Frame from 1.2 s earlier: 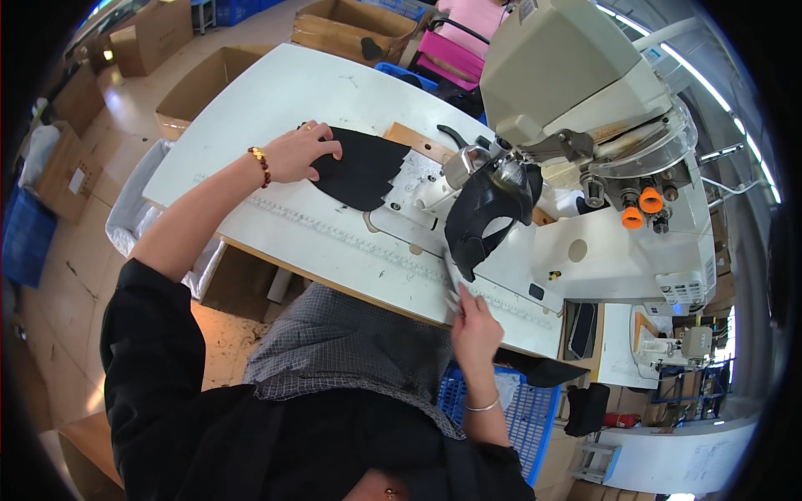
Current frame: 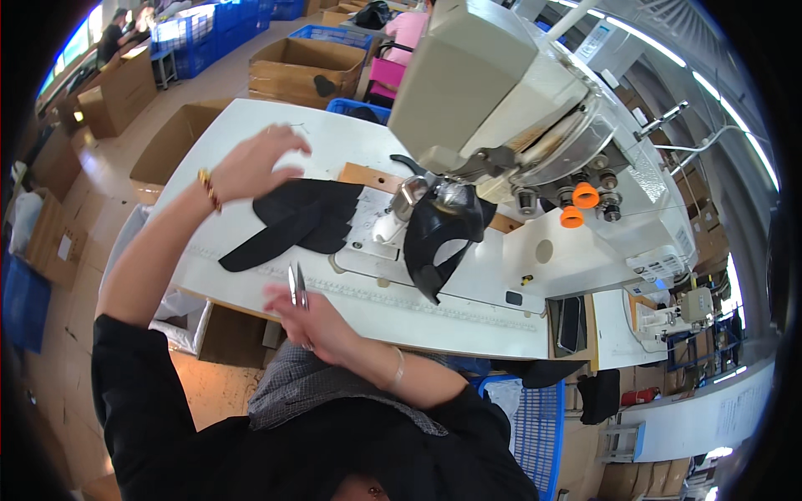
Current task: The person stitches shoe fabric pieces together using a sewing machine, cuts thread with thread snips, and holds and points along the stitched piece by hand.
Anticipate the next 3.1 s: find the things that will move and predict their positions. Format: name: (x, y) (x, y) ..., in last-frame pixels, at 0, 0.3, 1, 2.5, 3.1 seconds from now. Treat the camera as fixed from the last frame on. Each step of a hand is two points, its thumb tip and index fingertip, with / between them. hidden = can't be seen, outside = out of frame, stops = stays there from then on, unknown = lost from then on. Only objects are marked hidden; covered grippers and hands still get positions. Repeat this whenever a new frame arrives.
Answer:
metal thread snips: (298, 287) (439, 274) (504, 318) hidden hidden
black stitched shoe upper: (441, 230) (439, 229) (491, 290) (458, 289) (458, 289)
left hand: (292, 175)/(300, 157) (360, 264)/(366, 253) (412, 202)/(403, 220) (329, 274)/(335, 246) (388, 279)/(386, 272)
right hand: (279, 301)/(281, 309) (422, 265)/(440, 271) (494, 319)/(510, 330) (486, 214)/(482, 212) (496, 207)/(482, 203)

